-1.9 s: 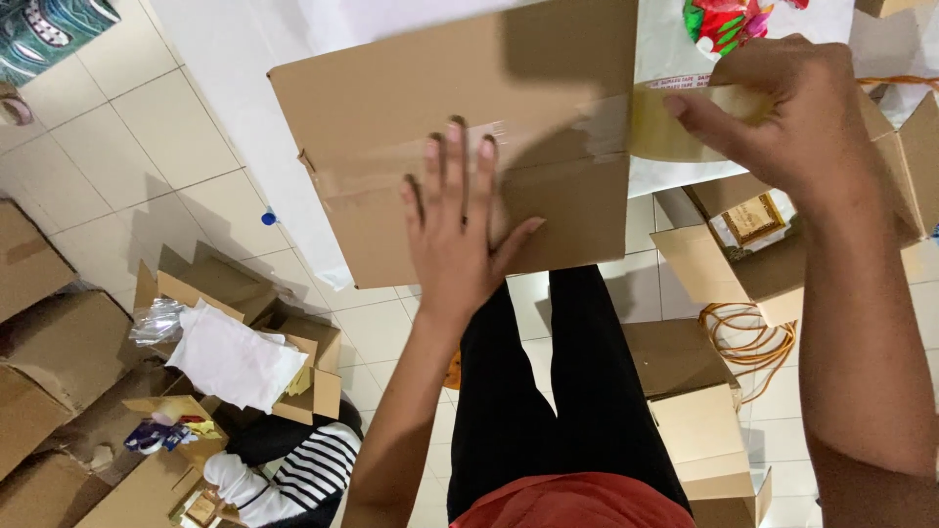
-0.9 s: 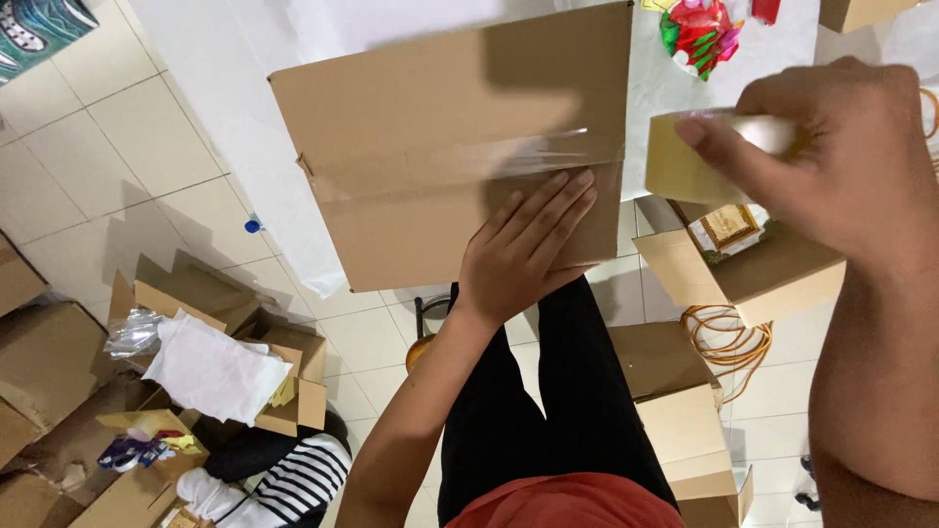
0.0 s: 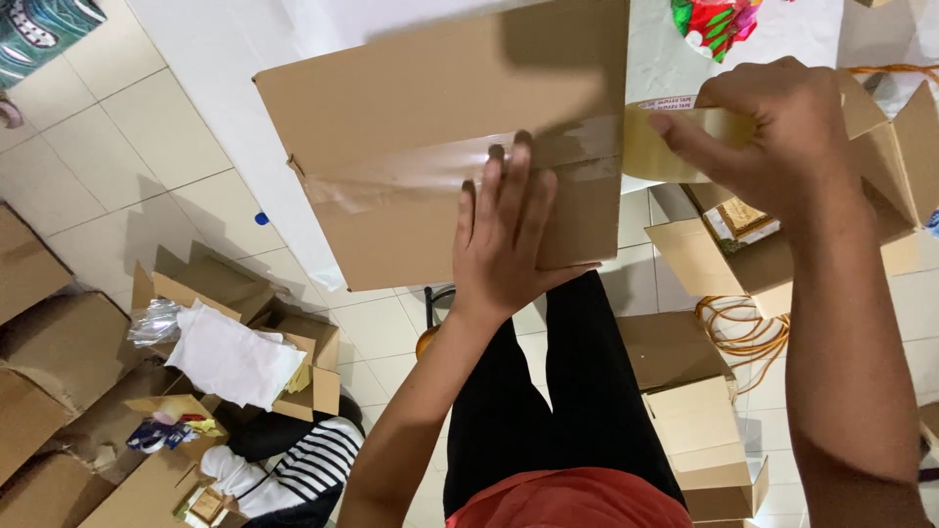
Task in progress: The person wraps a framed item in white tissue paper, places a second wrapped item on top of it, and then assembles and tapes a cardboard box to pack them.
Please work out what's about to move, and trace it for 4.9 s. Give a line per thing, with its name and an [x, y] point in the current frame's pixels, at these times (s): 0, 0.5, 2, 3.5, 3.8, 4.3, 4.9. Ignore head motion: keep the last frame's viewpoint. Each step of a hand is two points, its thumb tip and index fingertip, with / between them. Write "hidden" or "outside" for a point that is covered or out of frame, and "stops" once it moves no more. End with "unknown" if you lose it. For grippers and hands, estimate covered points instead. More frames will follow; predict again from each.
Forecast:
plain brown cardboard box: [450, 150] [455, 145] [459, 133] [462, 125] [493, 115] [510, 155] [510, 155]
roll of clear packing tape: [690, 139] [689, 139] [644, 127] [663, 97] [663, 97] [680, 119] [692, 121]
red utility knife: hidden hidden hidden hidden [775, 103] [669, 225] [677, 190]
left hand: [601, 261]/[552, 180] [537, 254]/[479, 168] [634, 183]/[634, 146] [649, 139]/[616, 138] [673, 130]/[637, 132] [652, 140]/[635, 107] [640, 123]/[641, 123]
right hand: [659, 109]/[723, 140] [666, 109]/[744, 143] [663, 78]/[664, 107] outside [768, 141]/[757, 123] [674, 251]/[661, 233] [680, 224]/[681, 192]

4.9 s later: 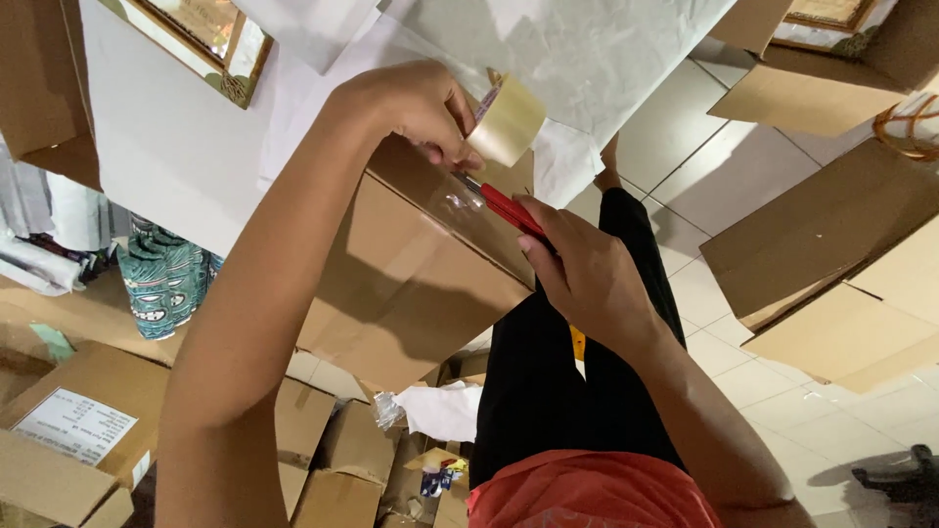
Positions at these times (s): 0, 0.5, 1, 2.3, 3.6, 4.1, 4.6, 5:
roll of clear packing tape: [505, 120] [484, 93] [480, 55] [457, 37] [428, 21] [428, 30] [431, 36] [429, 40]
red utility knife: [509, 210] [505, 234] [483, 202] [493, 172] [573, 77] [499, 97] stops
left hand: [459, 163]/[467, 156] [467, 144]/[454, 131] [461, 103]/[435, 92] [446, 50]/[415, 43] [412, 44]/[383, 41] [412, 42]/[382, 44] [395, 50]/[382, 54] [383, 56]/[371, 46]
right hand: [527, 240]/[521, 203] [524, 256]/[518, 221] [441, 278]/[478, 214] [462, 211]/[482, 190] [556, 117]/[565, 127] [494, 168]/[475, 165] [445, 235]/[434, 234] [461, 236]/[468, 209]

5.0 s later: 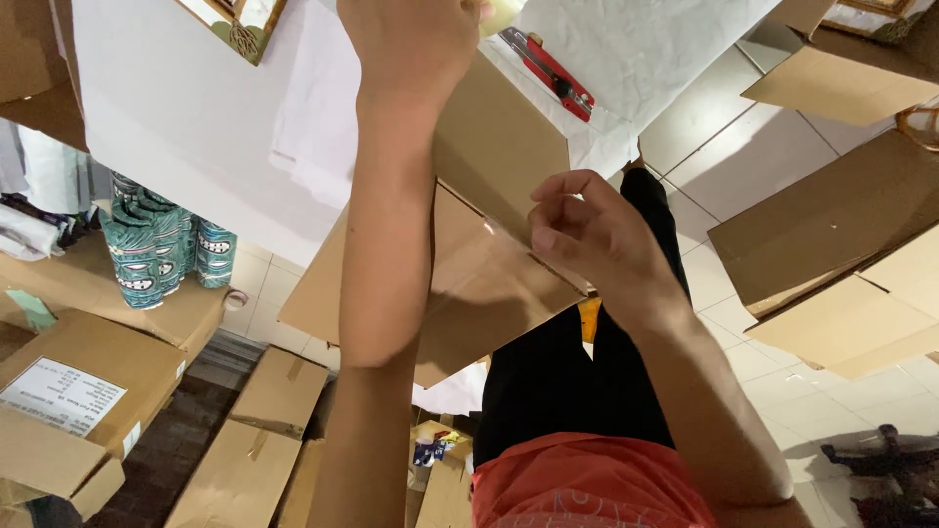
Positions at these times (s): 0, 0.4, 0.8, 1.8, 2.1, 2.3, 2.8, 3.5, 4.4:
roll of clear packing tape: [491, 7] [490, 17] [493, 23] [490, 34] [490, 34] [491, 29] [487, 27] [486, 14] [484, 15]
left hand: [435, 23]/[429, 12] [437, 37]/[431, 31] [435, 97]/[429, 99] [399, 127]/[388, 136] [397, 123]/[385, 134] [397, 121]/[384, 133] [416, 49]/[399, 64] [432, 21]/[417, 10] [430, 29]/[416, 18]
right hand: [534, 235]/[538, 204] [505, 239]/[504, 232] [511, 232]/[511, 242] [492, 226]/[509, 233] [510, 211]/[516, 224] [519, 209]/[514, 221] [549, 171]/[531, 198] [531, 162]/[537, 187] [494, 189]/[517, 170]

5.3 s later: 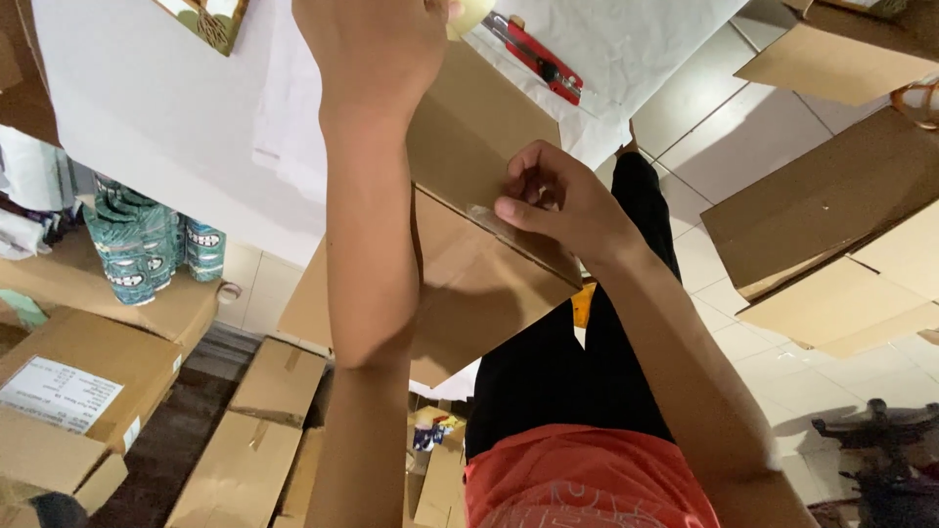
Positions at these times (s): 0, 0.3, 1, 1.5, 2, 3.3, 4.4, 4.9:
roll of clear packing tape: [494, 8] [506, 8] [532, 184] [506, 190] [500, 208] [503, 161] [516, 122] [527, 104]
red utility knife: [537, 59] [537, 59] [537, 59] [537, 59] [537, 59] [520, 39] [541, 234] [551, 238]
right hand: [498, 206]/[514, 190] [605, 70]/[609, 46] [506, 244]/[511, 202] [488, 230]/[510, 192] [474, 256]/[492, 206] [571, 105]/[570, 54] [559, 272]/[563, 228] [577, 265]/[574, 233]

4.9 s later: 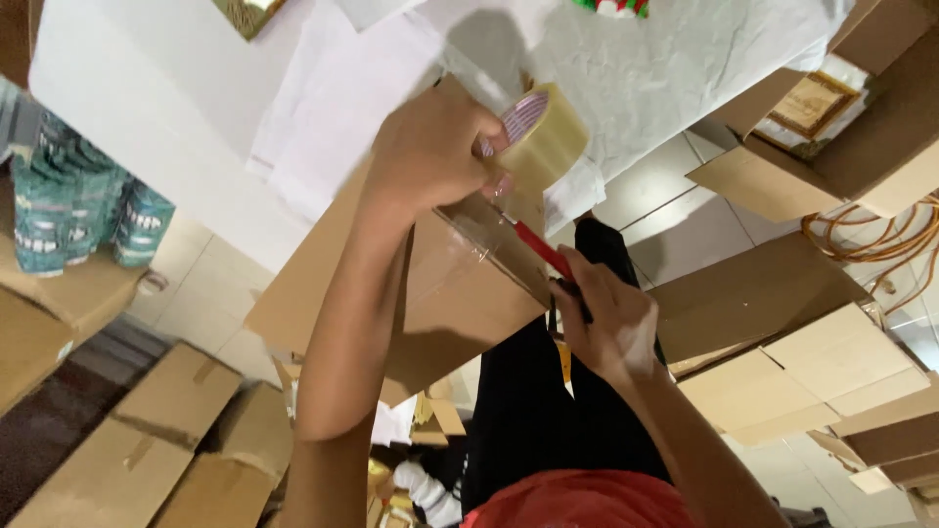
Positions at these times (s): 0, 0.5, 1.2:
roll of clear packing tape: [540, 136] [525, 77] [535, 55]
red utility knife: [543, 252] [613, 133] [589, 140]
left hand: [494, 187]/[502, 157] [517, 140]/[482, 141] [529, 122]/[514, 107]
right hand: [560, 281]/[563, 251] [613, 175]/[630, 141] [607, 186]/[578, 161]

